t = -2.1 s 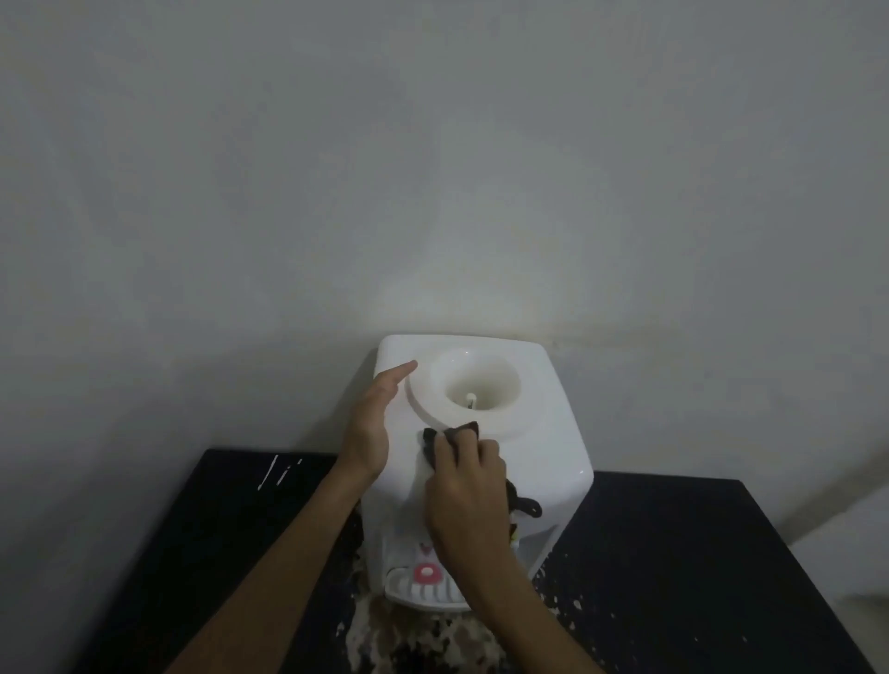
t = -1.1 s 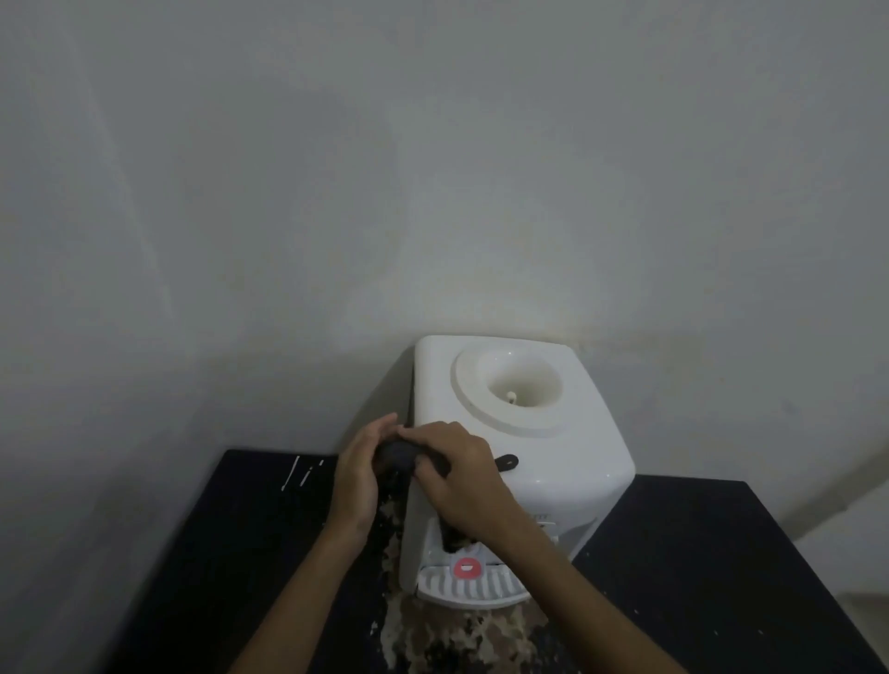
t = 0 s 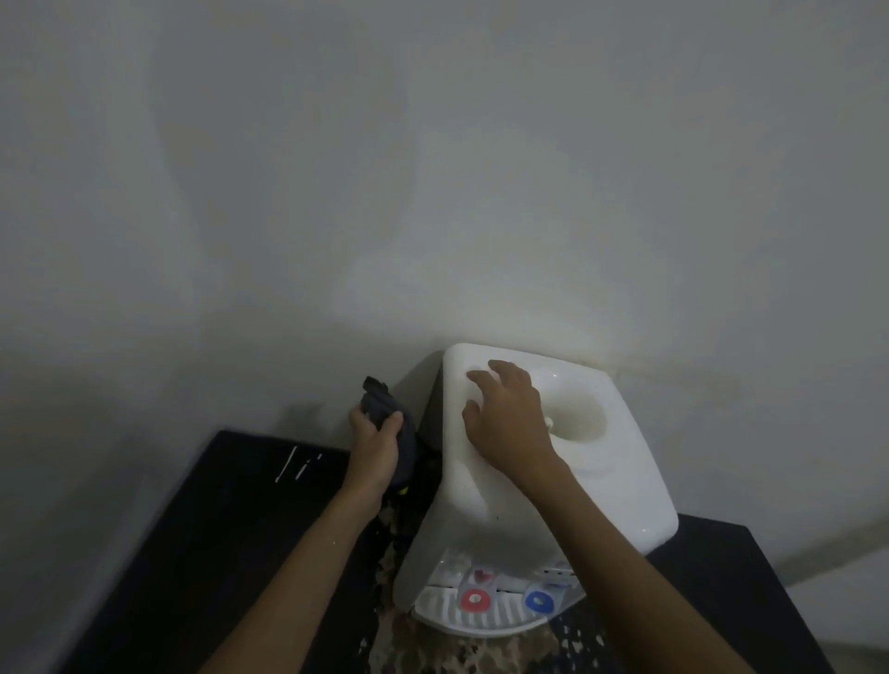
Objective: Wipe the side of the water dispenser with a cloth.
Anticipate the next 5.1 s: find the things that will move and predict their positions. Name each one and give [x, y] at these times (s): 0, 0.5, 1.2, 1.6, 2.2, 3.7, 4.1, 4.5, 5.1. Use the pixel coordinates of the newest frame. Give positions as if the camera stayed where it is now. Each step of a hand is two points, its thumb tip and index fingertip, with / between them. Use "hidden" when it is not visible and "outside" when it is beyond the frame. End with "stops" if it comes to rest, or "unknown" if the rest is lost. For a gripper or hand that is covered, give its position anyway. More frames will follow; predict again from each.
dark gray cloth: [392, 428] [431, 379] [455, 366] [474, 436] [499, 518] [494, 442] [464, 366] [433, 373] [423, 394]
left hand: [393, 410]/[374, 395] [434, 381]/[427, 369] [462, 369]/[465, 357] [476, 445]/[477, 436] [526, 551]/[534, 521] [508, 447]/[507, 422] [469, 376]/[465, 354] [437, 371]/[435, 372] [423, 397]/[419, 396]
right hand: [473, 398]/[473, 368] [482, 392]/[478, 379] [524, 375]/[504, 348] [528, 373]/[504, 356] [531, 400]/[504, 388] [557, 396]/[521, 383] [542, 393]/[509, 389] [477, 395]/[476, 378] [463, 381]/[468, 382]

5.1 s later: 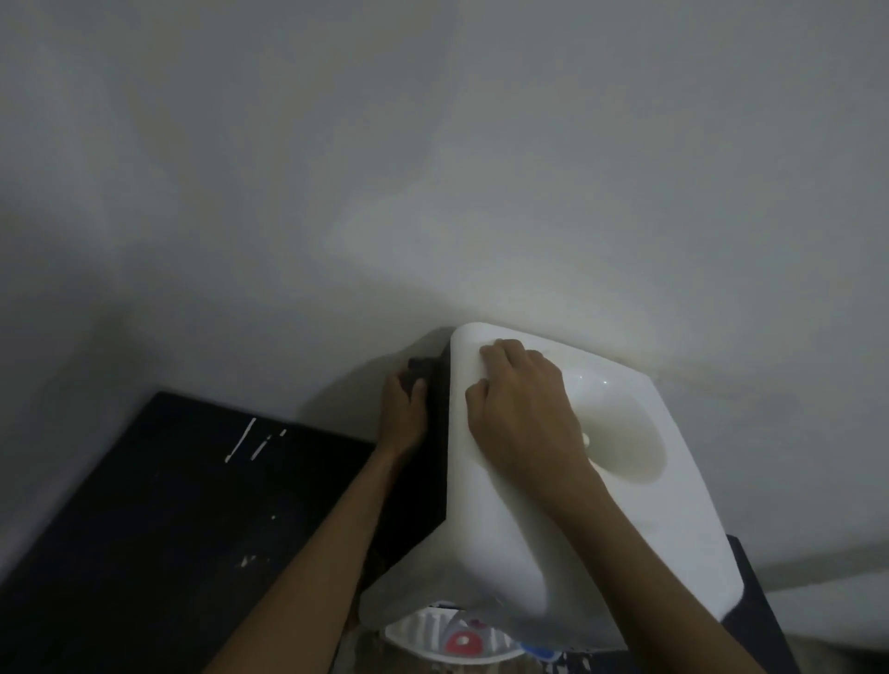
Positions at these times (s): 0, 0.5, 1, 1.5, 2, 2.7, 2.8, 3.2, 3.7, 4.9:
dark gray cloth: [420, 378] [441, 349] [438, 441] [435, 479] [447, 503] [412, 523] [398, 531] [372, 542] [427, 454] [435, 472]
left hand: [419, 381]/[414, 379] [442, 346]/[443, 338] [432, 428]/[454, 436] [428, 486]/[433, 457] [442, 508]/[451, 475] [414, 532]/[411, 486] [397, 538]/[401, 501] [372, 544]/[374, 532] [430, 473]/[429, 427] [424, 489]/[439, 450]
right hand: [486, 380]/[487, 378] [484, 379]/[483, 353] [480, 379]/[482, 344] [482, 380]/[482, 347] [474, 413]/[475, 366] [461, 420]/[471, 368] [460, 420]/[469, 367] [431, 437]/[457, 370] [449, 431]/[460, 375] [457, 422]/[455, 375]

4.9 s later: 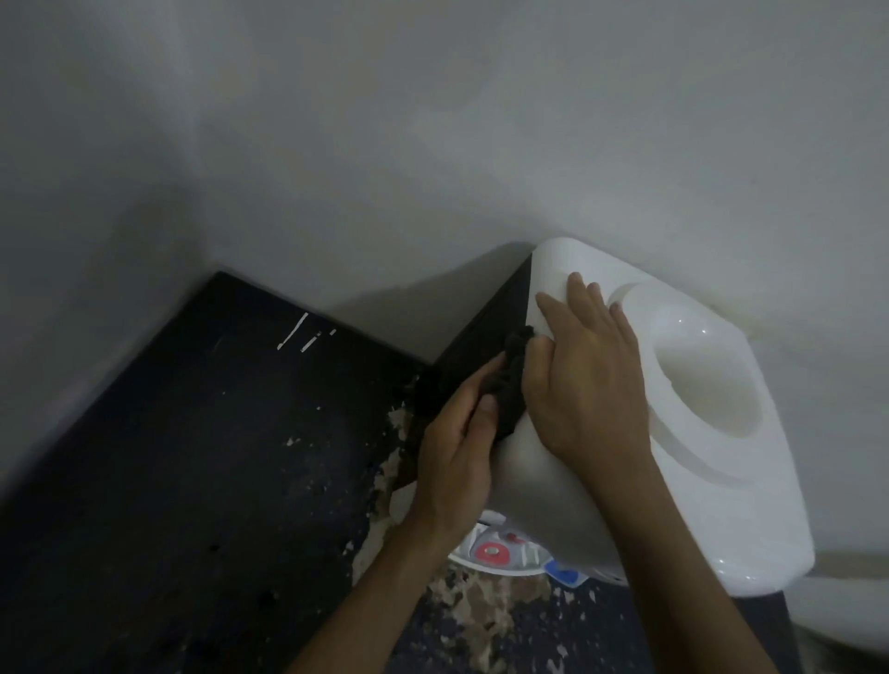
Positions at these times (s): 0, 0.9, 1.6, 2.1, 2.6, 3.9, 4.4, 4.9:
dark gray cloth: [508, 381] [429, 399] [502, 310] [428, 396] [516, 286] [417, 451] [492, 439] [562, 300]
left hand: [494, 395]/[516, 359] [423, 404]/[428, 386] [488, 319]/[511, 302] [423, 402]/[428, 386] [502, 293]/[521, 273] [414, 460]/[405, 441] [486, 461]/[487, 412] [559, 295]/[563, 272]
right hand: [544, 331]/[542, 287] [541, 337]/[539, 312] [565, 306]/[571, 255] [563, 306]/[572, 260] [565, 302]/[574, 263] [564, 303]/[573, 264] [575, 299]/[567, 296] [678, 286]/[637, 251]

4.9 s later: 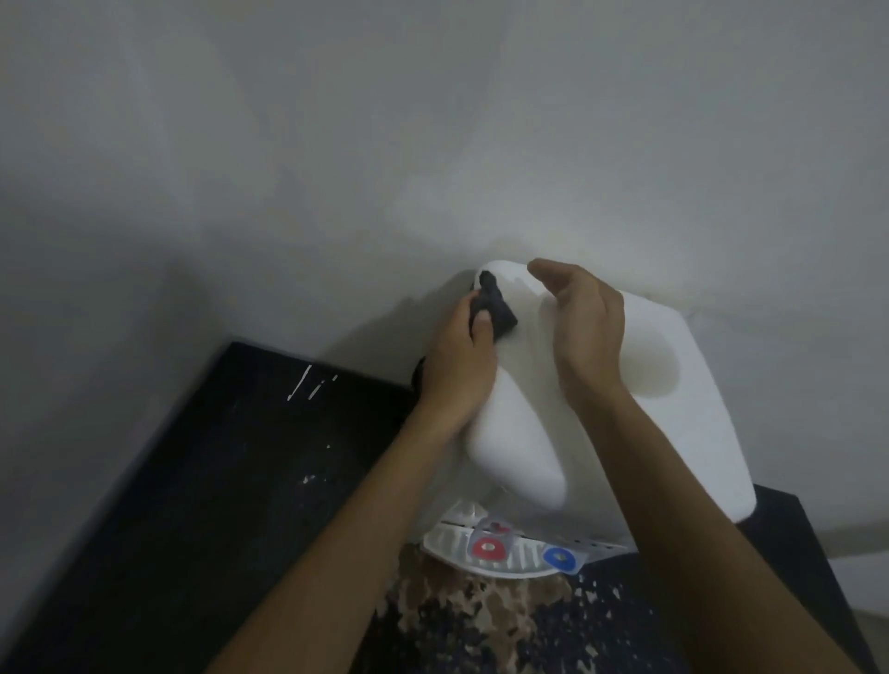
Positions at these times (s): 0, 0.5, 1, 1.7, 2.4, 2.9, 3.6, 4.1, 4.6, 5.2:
dark gray cloth: [489, 311] [496, 277] [525, 382] [699, 502] outside [645, 488] [722, 494] [695, 521] [593, 499] [808, 548]
left hand: [482, 308]/[489, 289] [490, 277]/[499, 263] [541, 403]/[522, 370] [803, 518]/[780, 486] [881, 532]/[870, 510] [586, 490]/[532, 437] [512, 493]/[528, 432] [501, 499]/[533, 432] [513, 498]/[537, 436] [761, 564]/[749, 509]
right hand: [569, 283]/[534, 262] [588, 289]/[559, 265] [795, 401]/[783, 372] [823, 533]/[823, 516] [870, 590]/[883, 543] [631, 549]/[635, 489] [725, 540]/[720, 472] [707, 561]/[700, 509] [605, 543]/[603, 497] [838, 529]/[837, 514]

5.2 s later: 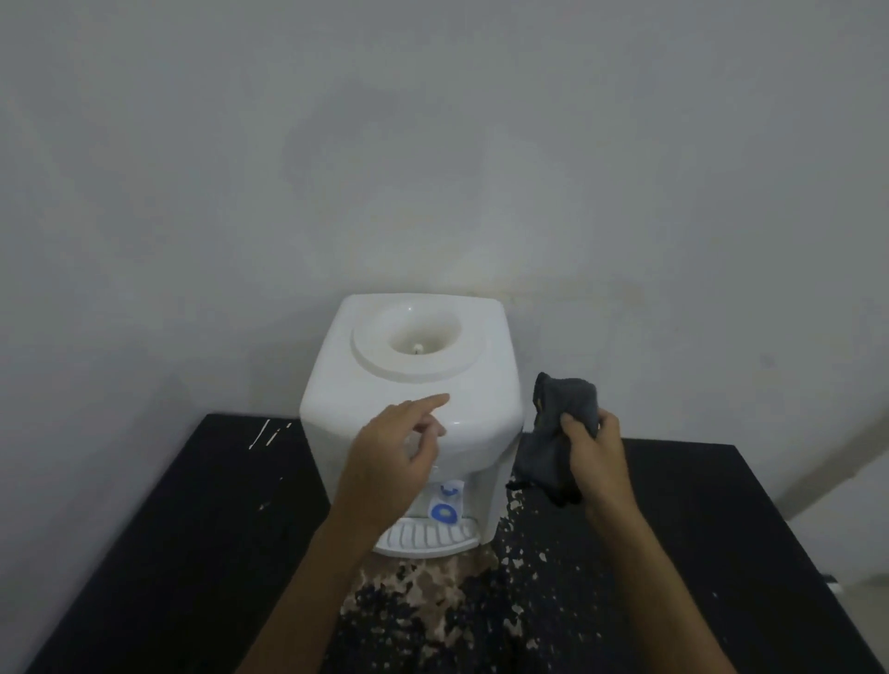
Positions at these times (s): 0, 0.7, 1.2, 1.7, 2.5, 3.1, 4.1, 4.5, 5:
dark gray cloth: [557, 434] [628, 484] [614, 490] [607, 464] [527, 384] [494, 320] [544, 443] [531, 382] [514, 367]
left hand: [436, 423]/[444, 397] [621, 442]/[618, 457] [608, 453]/[620, 458] [580, 420]/[578, 399] [471, 344]/[477, 333] [464, 347]/[465, 340] [477, 341]/[485, 338] [515, 339]/[508, 338] [511, 335]/[504, 333]
right hand: [567, 412]/[576, 405] [634, 473]/[618, 463] [658, 477]/[652, 472] [599, 457]/[602, 436] [540, 404]/[529, 368] [511, 327]/[490, 310] [558, 448]/[557, 407] [537, 380]/[534, 352] [513, 379]/[517, 354]

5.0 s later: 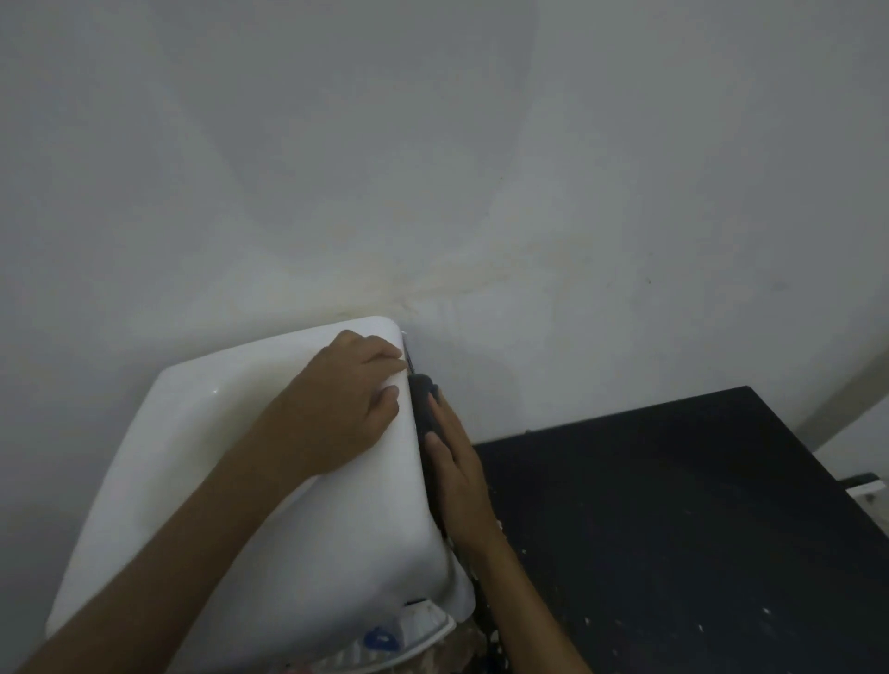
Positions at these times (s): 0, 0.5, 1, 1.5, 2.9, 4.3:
dark gray cloth: [425, 414] [419, 394] [424, 401] [416, 363] [436, 439] [450, 451]
left hand: [393, 385]/[396, 370] [394, 388]/[403, 367] [397, 388]/[405, 369] [405, 378]/[410, 365] [407, 393]/[412, 373] [411, 389]/[420, 369]
right hand: [425, 435]/[427, 389] [425, 403]/[422, 371] [432, 412]/[422, 380] [416, 385]/[412, 349] [442, 446]/[438, 414] [442, 443]/[442, 448]

